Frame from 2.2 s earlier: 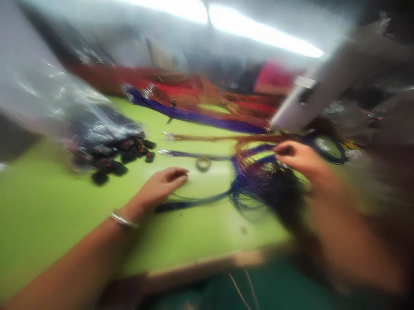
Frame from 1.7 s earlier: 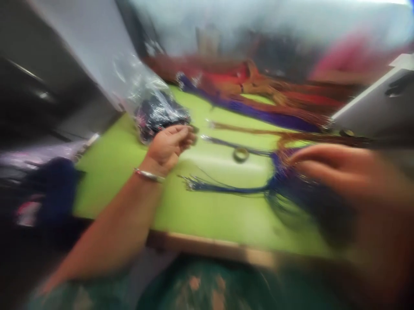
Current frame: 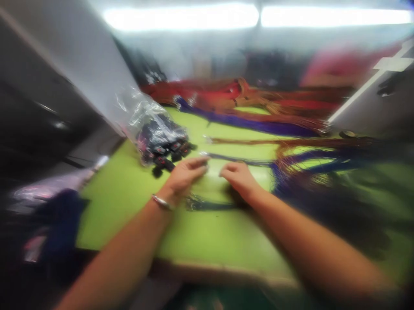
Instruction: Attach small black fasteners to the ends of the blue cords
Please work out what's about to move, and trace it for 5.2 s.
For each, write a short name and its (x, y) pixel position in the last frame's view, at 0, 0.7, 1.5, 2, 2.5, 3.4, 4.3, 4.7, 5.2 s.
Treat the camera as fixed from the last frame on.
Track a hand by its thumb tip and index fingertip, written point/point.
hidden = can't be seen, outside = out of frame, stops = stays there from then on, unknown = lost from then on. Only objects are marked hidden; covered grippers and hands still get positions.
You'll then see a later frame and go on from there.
small black fastener: (204, 164) (213, 170) (215, 173) (213, 173) (212, 173) (213, 168) (215, 170) stops
thin blue cord: (233, 198) (232, 199) (230, 200) (229, 193) (229, 189) (234, 194) (231, 197) stops
left hand: (208, 169)/(209, 159) (213, 174)/(216, 162) (216, 178)/(220, 168) (215, 175)/(219, 167) (214, 174)/(218, 165) (213, 171)/(217, 161) (217, 173)/(219, 164) stops
right hand: (222, 174)/(222, 177) (221, 175)/(224, 181) (220, 179)/(221, 186) (221, 154)/(219, 155) (223, 146)/(221, 150) (228, 171)/(225, 175) (228, 174)/(226, 177) stops

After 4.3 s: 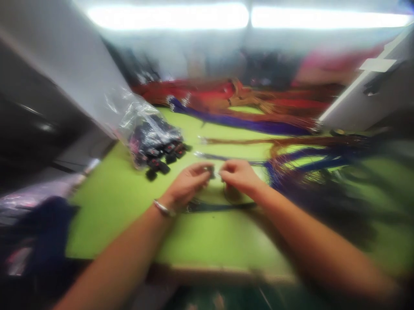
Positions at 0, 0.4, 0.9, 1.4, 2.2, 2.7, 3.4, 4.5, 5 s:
right hand: (224, 175)/(222, 178) (224, 174)/(225, 178) (224, 173)/(225, 177) (223, 174)/(224, 179) (222, 176)/(225, 180) (221, 176)/(223, 180) (222, 172)/(222, 176) (219, 153)/(216, 156) (231, 170)/(227, 174)

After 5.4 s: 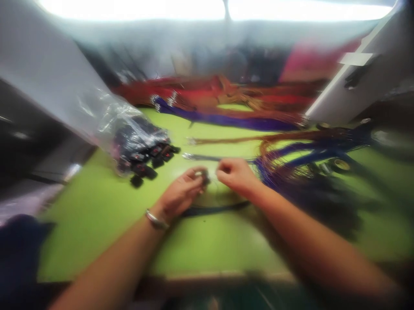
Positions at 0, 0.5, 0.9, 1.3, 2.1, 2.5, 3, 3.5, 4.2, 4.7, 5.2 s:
small black fastener: (204, 177) (207, 179) (208, 180) (209, 181) (225, 170) hidden hidden hidden hidden hidden hidden
thin blue cord: (218, 198) (219, 200) (220, 202) (221, 202) (235, 194) hidden hidden hidden hidden hidden hidden
thin blue cord: hidden hidden hidden hidden hidden hidden (205, 207) (210, 196) (221, 196) stops
left hand: (205, 179)/(207, 170) (208, 180)/(209, 171) (208, 181)/(211, 173) (209, 182)/(211, 174) (205, 176)/(209, 165) (215, 187)/(216, 181) (157, 155)/(160, 155) (162, 167)/(152, 170) (189, 174)/(192, 164) (190, 174)/(195, 164) (191, 174)/(197, 167)
right hand: (220, 173)/(217, 177) (218, 174)/(217, 180) (216, 176)/(218, 181) (220, 178)/(219, 181) (237, 172)/(230, 170) (341, 179)/(346, 169) (212, 203)/(212, 202) (205, 190)/(205, 195) (205, 177)/(203, 181) stops

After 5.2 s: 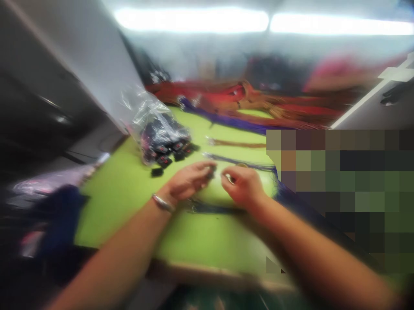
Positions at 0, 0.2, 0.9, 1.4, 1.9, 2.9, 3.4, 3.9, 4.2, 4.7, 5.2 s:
small black fastener: (212, 170) (214, 175) (216, 180) (212, 175) (213, 175) (219, 173) (219, 174) (224, 176) (223, 177) stops
left hand: (211, 171)/(217, 165) (215, 173)/(219, 168) (217, 178)/(220, 173) (214, 174)/(218, 169) (215, 173)/(219, 170) (218, 175)/(224, 165) (219, 176)/(222, 167) (224, 180)/(225, 171) stops
right hand: (225, 176)/(223, 179) (223, 178)/(224, 182) (223, 182)/(225, 188) (226, 156)/(224, 158) (231, 150)/(228, 154) (231, 176)/(229, 181) (230, 178)/(229, 183) (230, 179)/(232, 185) stops

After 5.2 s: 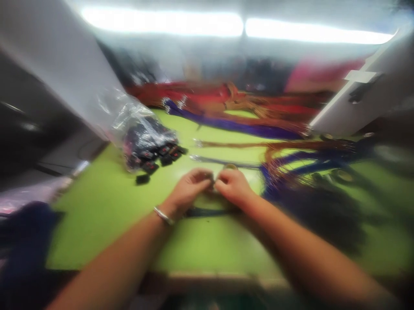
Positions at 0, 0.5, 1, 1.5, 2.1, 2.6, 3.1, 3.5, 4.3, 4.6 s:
small black fastener: (212, 183) (214, 183) (213, 183) (206, 175) (202, 174) (203, 174) (203, 174) (205, 175) (207, 176) (208, 176)
thin blue cord: (228, 203) (230, 204) (229, 204) (225, 201) (225, 193) (224, 194) (223, 199) stops
left hand: (213, 182)/(213, 174) (216, 187)/(217, 179) (214, 185)/(216, 177) (209, 176)/(210, 169) (206, 174)/(206, 168) (206, 174)/(206, 168) (206, 175)/(207, 167) (206, 175)/(207, 167) (209, 179)/(209, 171) (209, 179)/(209, 172)
right hand: (220, 182)/(221, 189) (220, 184)/(222, 190) (219, 184)/(221, 191) (219, 163)/(216, 164) (227, 143)/(227, 144) (212, 148)/(210, 151) (221, 167)/(220, 171) (220, 170)/(220, 175) (221, 174)/(221, 178) (221, 173)/(221, 178)

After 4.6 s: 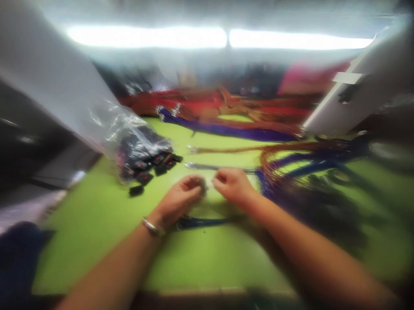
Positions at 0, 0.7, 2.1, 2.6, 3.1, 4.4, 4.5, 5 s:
small black fastener: (136, 190) (136, 190) (136, 190) (130, 181) (147, 177) (195, 181) (194, 181) (195, 186)
thin blue cord: hidden hidden hidden hidden (203, 209) (219, 205) (221, 205) (217, 209)
left hand: (203, 188)/(203, 180) (204, 189)/(205, 180) (210, 194)/(213, 188) (138, 191)/(133, 187) (150, 185)/(151, 176) (195, 186)/(196, 174) (193, 185)/(195, 177) (194, 185)/(197, 174)

